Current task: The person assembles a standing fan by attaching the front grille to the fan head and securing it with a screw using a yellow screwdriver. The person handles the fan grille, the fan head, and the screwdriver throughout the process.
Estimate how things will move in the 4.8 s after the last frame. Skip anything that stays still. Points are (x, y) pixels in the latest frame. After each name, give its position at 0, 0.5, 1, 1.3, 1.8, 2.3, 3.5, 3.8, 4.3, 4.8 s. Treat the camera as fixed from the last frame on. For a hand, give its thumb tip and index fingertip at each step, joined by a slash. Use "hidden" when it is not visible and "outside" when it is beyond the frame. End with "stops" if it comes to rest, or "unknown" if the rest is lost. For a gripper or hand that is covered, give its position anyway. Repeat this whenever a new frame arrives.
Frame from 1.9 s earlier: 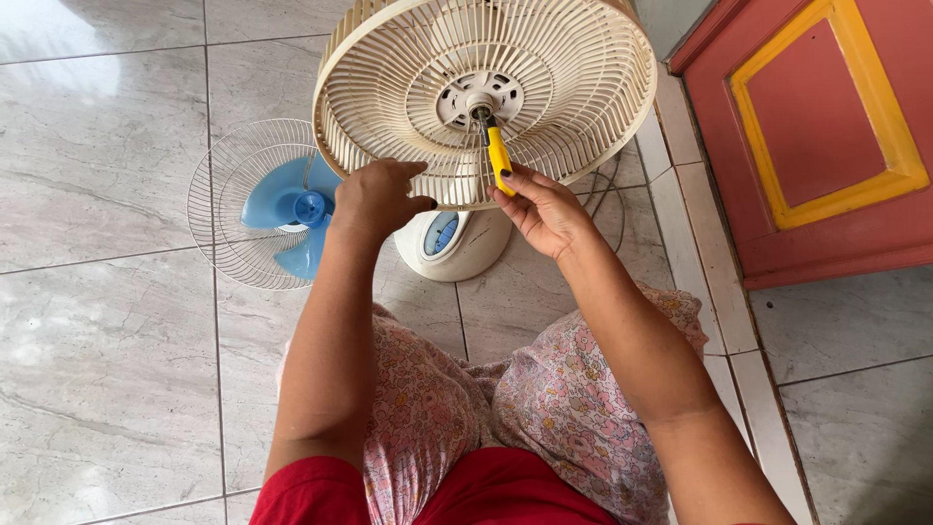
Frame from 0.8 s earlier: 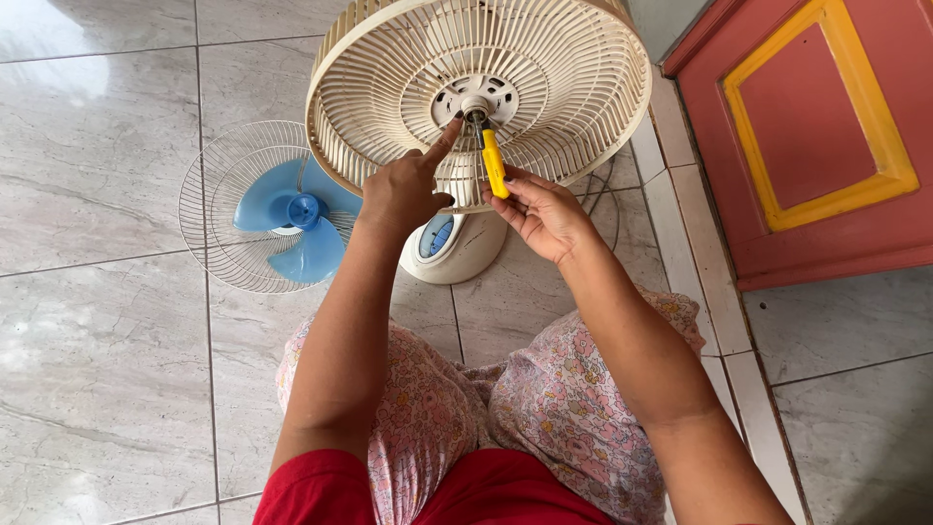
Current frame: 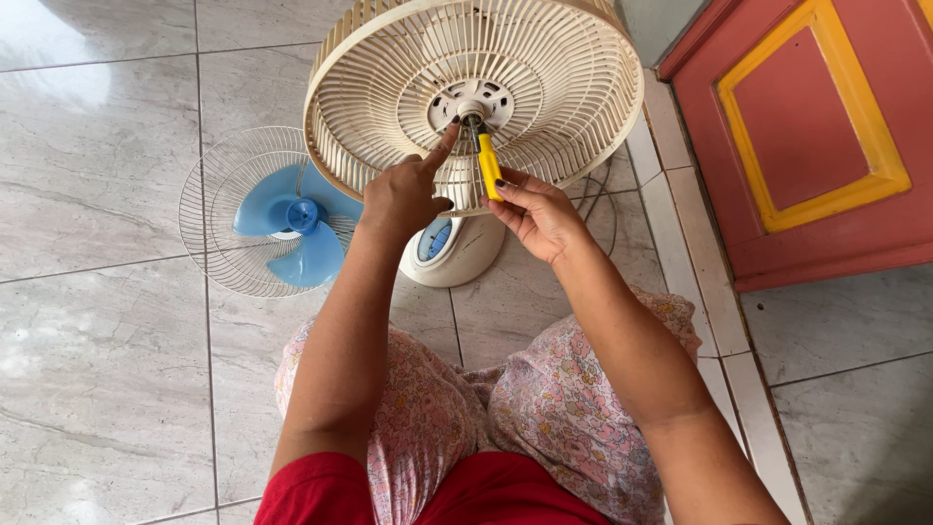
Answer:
yellow-handled screwdriver: (488, 160) (490, 160) (501, 169) (574, 156) (589, 130) (549, 133) (539, 143) stops
left hand: (447, 210)/(455, 126) (445, 211)/(455, 126) (447, 212)/(455, 127) (444, 214)/(448, 130) (457, 236)/(470, 149) (459, 237)/(473, 153) stops
right hand: (500, 185)/(491, 172) (498, 177)/(491, 169) (519, 192)/(507, 170) (593, 181)/(587, 164) (621, 135)/(613, 118) (575, 139)/(569, 127) (544, 152)/(550, 133) stops

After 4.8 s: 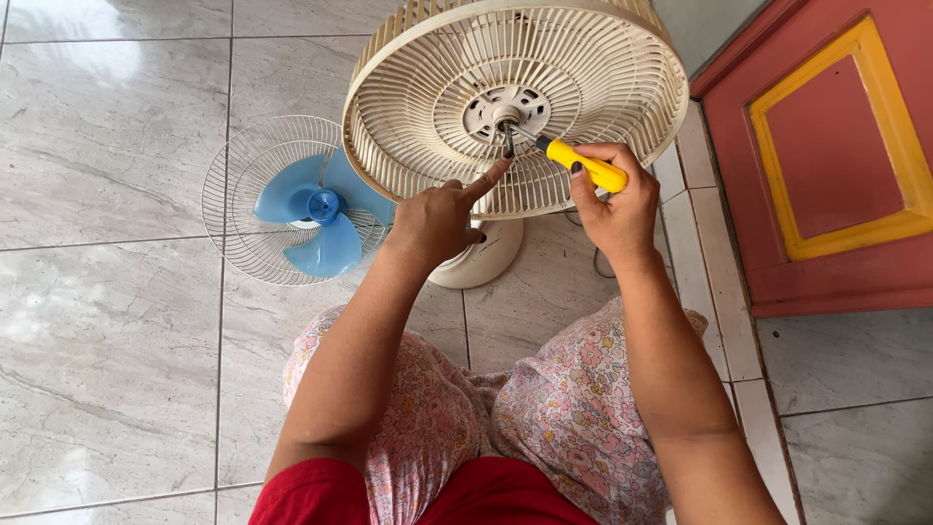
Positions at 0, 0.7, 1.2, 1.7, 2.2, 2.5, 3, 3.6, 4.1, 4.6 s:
yellow-handled screwdriver: (571, 159) (566, 158) (559, 158) (561, 158) (562, 158) (557, 157) (580, 147) (562, 131) (569, 102) (570, 114)
right hand: (576, 166)/(582, 151) (570, 166)/(578, 149) (562, 170)/(569, 152) (564, 169)/(570, 151) (566, 167)/(572, 150) (562, 168)/(569, 149) (590, 147)/(594, 139) (564, 127)/(574, 121) (568, 86)/(580, 83) (568, 101)/(580, 97)

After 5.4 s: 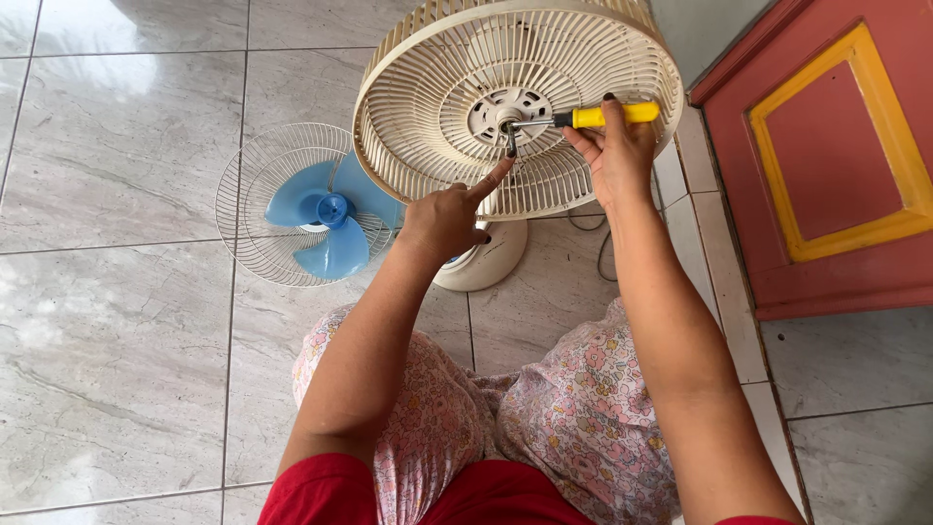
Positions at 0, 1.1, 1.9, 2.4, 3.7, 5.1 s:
yellow-handled screwdriver: (593, 117) (588, 107) (552, 150) (584, 124) (565, 132) (591, 136)
right hand: (609, 100)/(603, 101) (592, 95)/(603, 90) (548, 145)/(562, 137) (593, 109)/(590, 104) (559, 126)/(570, 120) (593, 130)/(606, 124)

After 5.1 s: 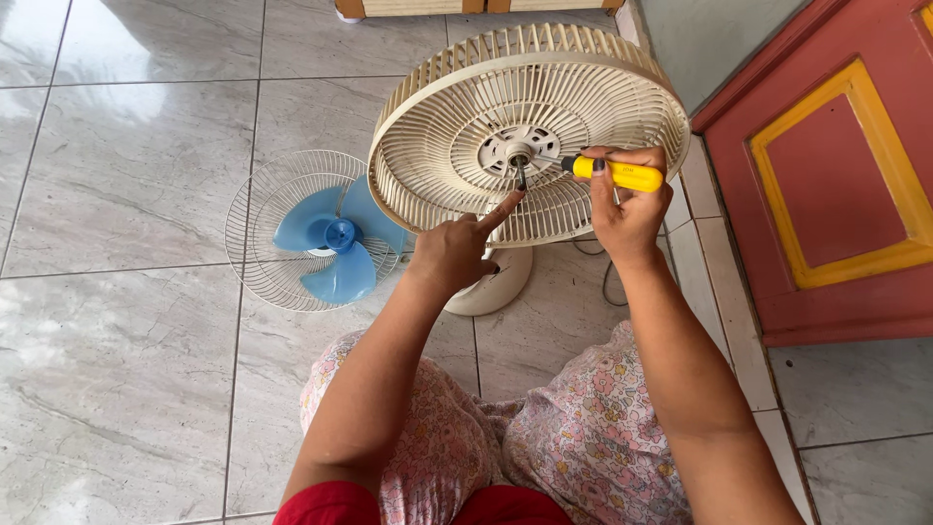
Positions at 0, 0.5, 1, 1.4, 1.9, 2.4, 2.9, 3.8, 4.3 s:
yellow-handled screwdriver: (598, 169) (600, 172) (598, 176) (590, 173) (587, 177) (579, 175) (569, 176) (576, 181) (566, 180)
right hand: (599, 163)/(612, 158) (599, 165)/(613, 160) (596, 172)/(609, 165) (587, 168)/(600, 162) (587, 169)/(600, 164) (577, 169)/(589, 164) (565, 170)/(577, 165) (571, 175)/(584, 171) (560, 175)/(573, 169)

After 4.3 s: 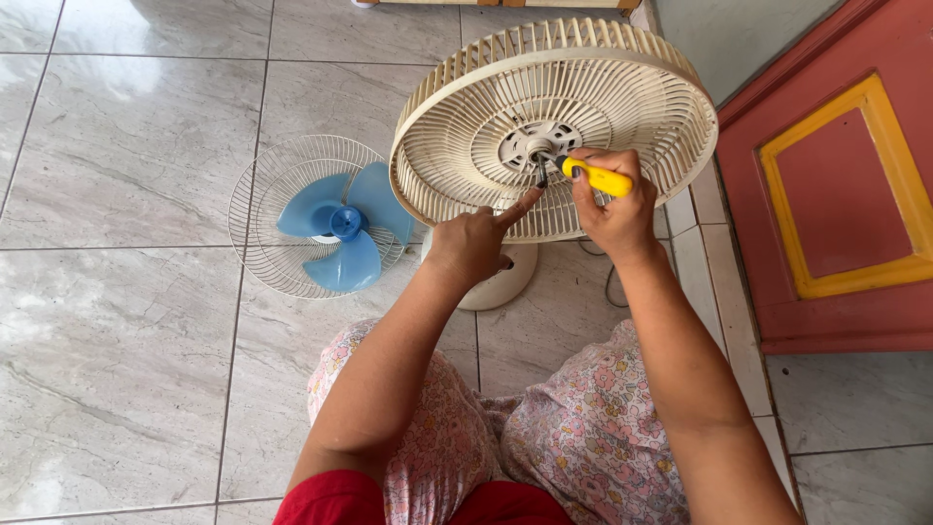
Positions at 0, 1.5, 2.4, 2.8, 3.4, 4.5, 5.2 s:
yellow-handled screwdriver: (586, 172) (615, 172) (583, 188) (609, 180) (602, 172) (593, 202) (592, 208)
left hand: (510, 273)/(538, 190) (505, 271)/(529, 187) (508, 273)/(525, 185) (522, 275)/(533, 187) (534, 224)/(523, 166) (529, 224)/(527, 162) (521, 233)/(522, 171)
right hand: (580, 167)/(594, 161) (608, 165)/(624, 160) (573, 188)/(587, 183) (610, 176)/(617, 172) (614, 163)/(607, 163) (609, 199)/(603, 201) (589, 219)/(600, 199)

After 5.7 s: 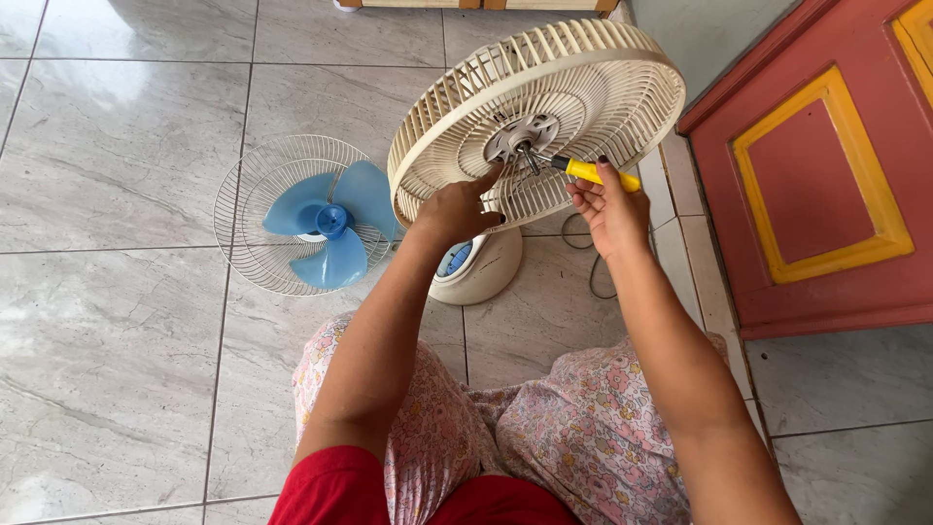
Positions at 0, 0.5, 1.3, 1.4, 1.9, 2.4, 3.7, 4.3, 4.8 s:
yellow-handled screwdriver: (586, 171) (601, 162) (577, 163) (584, 161) (583, 165) (554, 171) (617, 146) (583, 157) (570, 163)
right hand: (603, 162)/(590, 169) (606, 157)/(606, 152) (578, 160)/(587, 148) (583, 157)/(591, 148) (586, 163)/(592, 158) (534, 174)/(555, 176) (633, 129)/(628, 133) (587, 151)/(591, 147) (564, 160)/(576, 154)

